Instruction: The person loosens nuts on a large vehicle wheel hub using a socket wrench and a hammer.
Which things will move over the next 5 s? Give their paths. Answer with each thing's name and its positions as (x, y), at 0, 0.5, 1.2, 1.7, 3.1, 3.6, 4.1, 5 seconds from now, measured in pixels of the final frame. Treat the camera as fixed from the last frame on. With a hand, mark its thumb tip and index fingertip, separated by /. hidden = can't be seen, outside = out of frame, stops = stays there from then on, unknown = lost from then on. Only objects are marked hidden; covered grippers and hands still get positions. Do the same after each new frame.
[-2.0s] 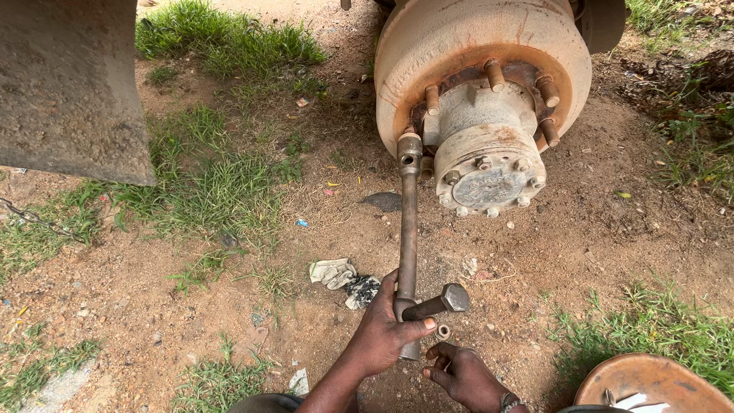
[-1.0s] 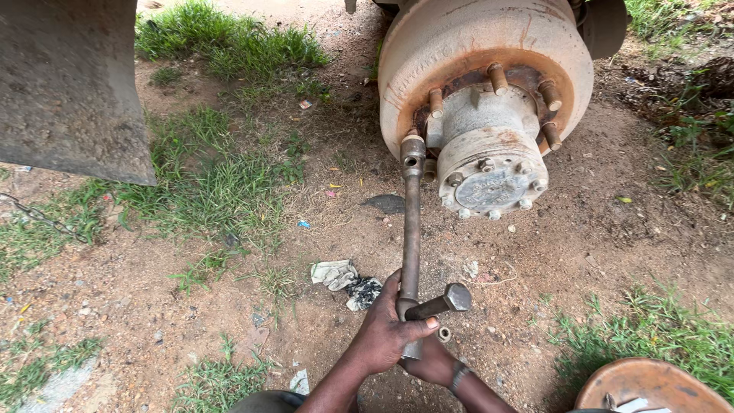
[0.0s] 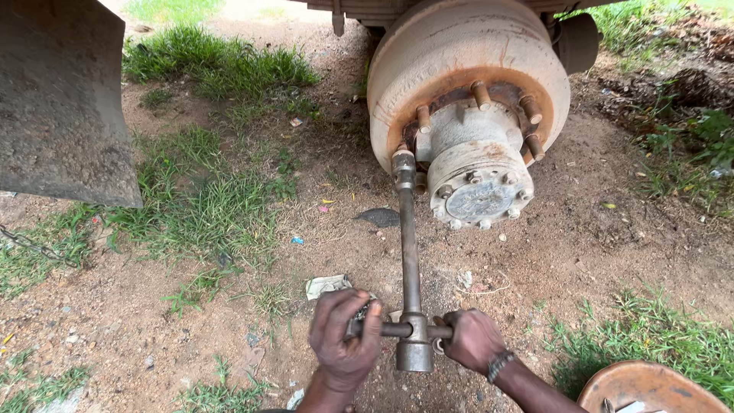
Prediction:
long steel socket wrench: (409, 255) (402, 247) (407, 253) (413, 226) (392, 247) (400, 247) (405, 250) (396, 249)
steel crossbar with hex head: (404, 330) (431, 324) (445, 325) (424, 304) (389, 316) (395, 322) (416, 317) (384, 321)
metal lug nut: (403, 154) (400, 145) (407, 150) (419, 143) (401, 143) (397, 146) stops
left hand: (379, 303)/(371, 296) (332, 312)/(336, 315) (352, 324)/(371, 334) (432, 329)/(408, 287) (422, 300)/(400, 266) (362, 293)/(383, 272) (395, 353)/(369, 336) (404, 318)/(391, 278)
right hand: (449, 334)/(442, 332) (478, 321)/(498, 312) (499, 260)/(522, 296) (378, 262)/(427, 280) (403, 321)/(390, 332) (477, 295)/(486, 311) (431, 265)/(454, 278) (393, 335)/(388, 329)

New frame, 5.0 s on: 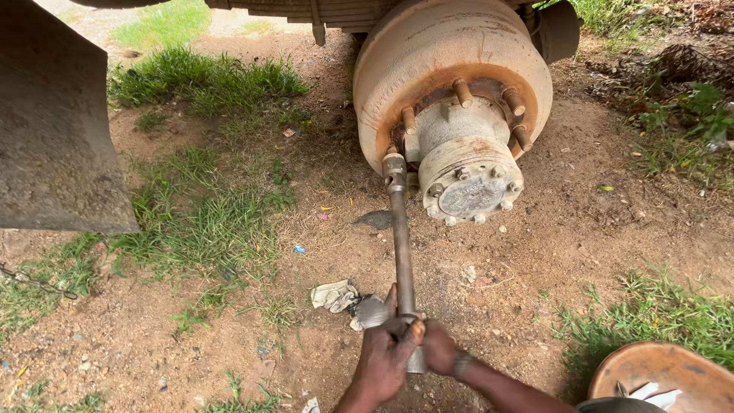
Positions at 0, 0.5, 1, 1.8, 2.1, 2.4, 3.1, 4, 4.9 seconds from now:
long steel socket wrench: (403, 257) (415, 260) (413, 240) (411, 259) (419, 258) (419, 256) (407, 255) (411, 255) (405, 251)
steel crossbar with hex head: (397, 329) (443, 332) (429, 318) (425, 323) (422, 327) (440, 329) hidden (413, 330) (424, 321)
left hand: (417, 326)/(401, 287) (403, 320)/(456, 339) (450, 352)/(428, 311) (436, 330)/(439, 317) (432, 325)/(446, 316) (403, 324)/(444, 319) (408, 332)/(422, 329) (397, 323)/(436, 315) (438, 329)/(430, 313)
right hand: (406, 342)/(402, 337) (494, 308)/(507, 308) (381, 282)/(397, 290) (445, 323)/(439, 318) (477, 312)/(472, 313) (528, 277)/(533, 285) (349, 320)/(358, 318) (527, 282)/(515, 302) (405, 270)/(401, 270)

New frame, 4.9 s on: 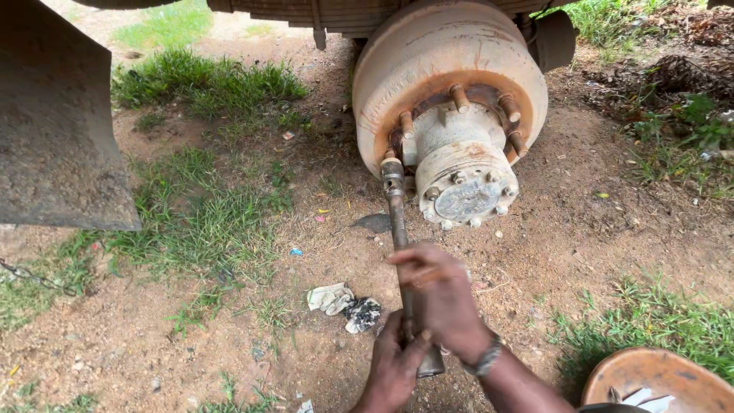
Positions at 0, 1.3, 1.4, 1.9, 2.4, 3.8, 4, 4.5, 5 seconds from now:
long steel socket wrench: (403, 252) (415, 264) (407, 264) (401, 262) (410, 261) (409, 264) (404, 254) (406, 257) (416, 261)
steel crossbar with hex head: (420, 324) (433, 335) (414, 340) (410, 333) (410, 337) (427, 324) (420, 322) (418, 332) (453, 334)
left hand: (434, 331)/(426, 316) (406, 331)/(410, 363) (403, 337)/(393, 347) (420, 345)/(410, 333) (435, 351)/(393, 310) (443, 334)/(429, 327) (433, 329)/(424, 322) (449, 357)/(425, 316) (419, 341)/(448, 348)
right hand: (402, 271)/(397, 271) (414, 288)/(442, 300) (388, 297)/(420, 307) (436, 322)/(442, 305) (419, 353)/(428, 352) (452, 272)/(445, 269) (413, 355)/(409, 348) (415, 361)/(408, 358) (545, 300)/(559, 317)

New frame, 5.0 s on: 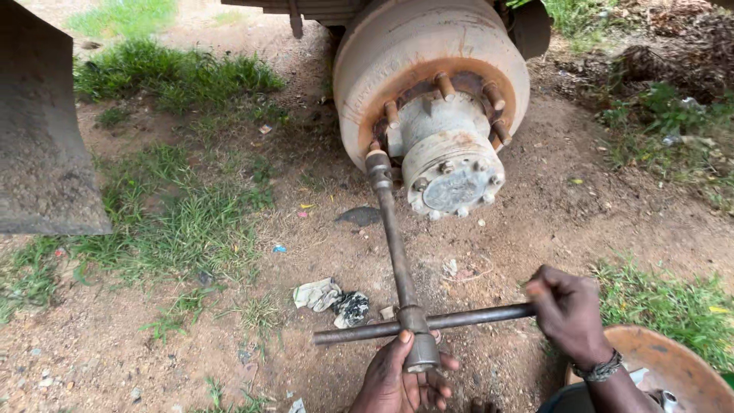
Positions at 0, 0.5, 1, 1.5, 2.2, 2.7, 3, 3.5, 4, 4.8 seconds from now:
long steel socket wrench: (397, 252) (391, 254) (378, 256) (384, 253) (386, 256) (387, 256) (379, 225) (385, 254) (396, 252) (376, 249)
steel crossbar with hex head: (436, 322) (408, 322) (389, 323) (381, 323) (428, 323) (424, 320) (408, 320) (396, 320) (394, 315) (385, 323)
metal lug nut: (376, 154) (371, 157) (369, 158) (376, 151) (372, 156) (374, 156) (371, 158) (370, 155) (376, 154) (361, 156)
left hand: (404, 331)/(431, 336) (390, 334)/(416, 351) (388, 335)/(396, 337) (396, 320)/(402, 331) (377, 317)/(430, 358) (406, 340)/(377, 315) (411, 346)/(413, 304) (415, 328)/(422, 330) (313, 327)/(267, 289) (354, 318)/(371, 323)
right hand: (522, 282)/(535, 298) (347, 296)/(396, 298) (259, 334)/(306, 326) (404, 317)/(396, 332) (475, 248)/(497, 274) (422, 252)/(451, 267) (306, 316)/(329, 290) (416, 324)/(403, 332) (445, 306)/(444, 326) (361, 287)/(393, 297)

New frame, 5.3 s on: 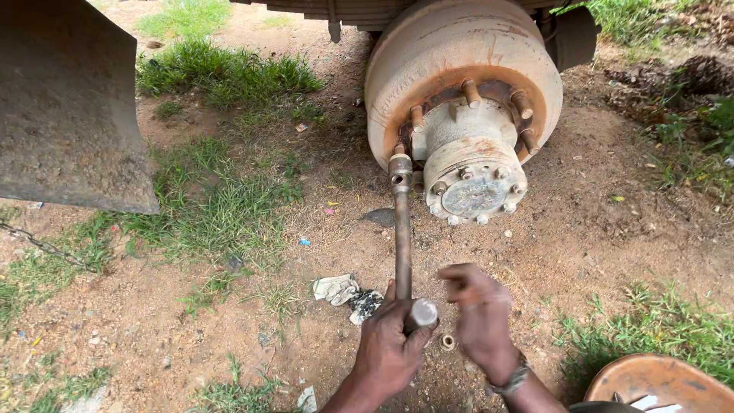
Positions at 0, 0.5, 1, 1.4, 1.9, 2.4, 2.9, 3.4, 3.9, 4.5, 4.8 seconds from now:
long steel socket wrench: (404, 255) (400, 253) (404, 254) (410, 257) (411, 258) (414, 260) (407, 254) (414, 244) (420, 246) (425, 252) (422, 246)
steel crossbar with hex head: (416, 318) (405, 313) (429, 333) (447, 323) (423, 322) (389, 335) (354, 347) stops
metal lug nut: (399, 157) (398, 158) (402, 156) (402, 157) (404, 158) (408, 160) (405, 156) (407, 151) (415, 151) (404, 155) (413, 151)
left hand: (428, 317)/(426, 324) (427, 313)/(420, 314) (375, 316)/(395, 314) (392, 326)/(442, 361) (403, 326)/(428, 370) (409, 323)/(420, 324) (432, 332)/(424, 317) (426, 251)/(430, 252) (426, 253)/(432, 259) (417, 240)/(438, 255) (418, 238)/(434, 251)
right hand: (458, 281)/(441, 279) (375, 344)/(373, 320) (488, 350)/(507, 334) (499, 241)/(501, 265) (458, 271)/(441, 273) (417, 332)/(408, 343) (433, 323)/(410, 331) (411, 337)/(409, 336) (403, 337)/(407, 324) (420, 341)/(415, 328) (412, 357)/(432, 330)

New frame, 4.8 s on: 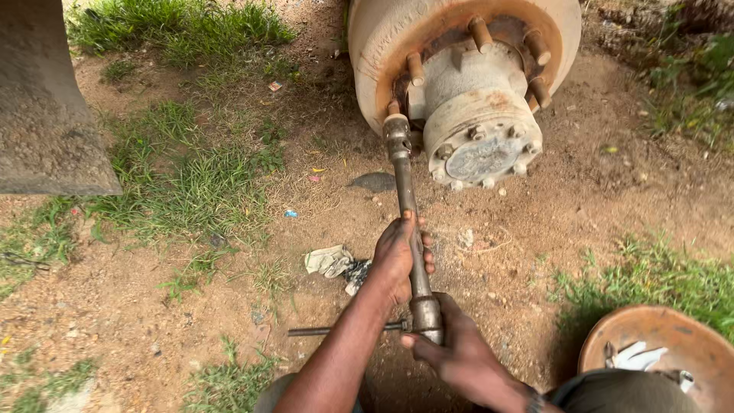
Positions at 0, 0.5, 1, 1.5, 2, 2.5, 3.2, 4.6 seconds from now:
long steel socket wrench: (411, 225) (410, 235) (411, 234) (415, 279) (460, 360) (463, 337) (433, 249) (422, 226)
metal lug nut: (396, 118) (395, 126) (391, 125) (387, 192) (415, 286) hidden hidden hidden
left hand: (406, 216)/(423, 229) (405, 211)/(422, 227) (400, 204)/(423, 219) (380, 194)/(403, 199) (411, 283)/(418, 289) (404, 277)/(406, 297) (424, 224)/(417, 202) (428, 220)/(435, 232)
right hand: (406, 344)/(424, 313) (420, 335)/(421, 312) (415, 319)/(409, 309) (433, 379)/(430, 342) (482, 402)/(472, 386) (476, 396)/(470, 396) (428, 310)/(426, 294) (411, 306)/(411, 305)

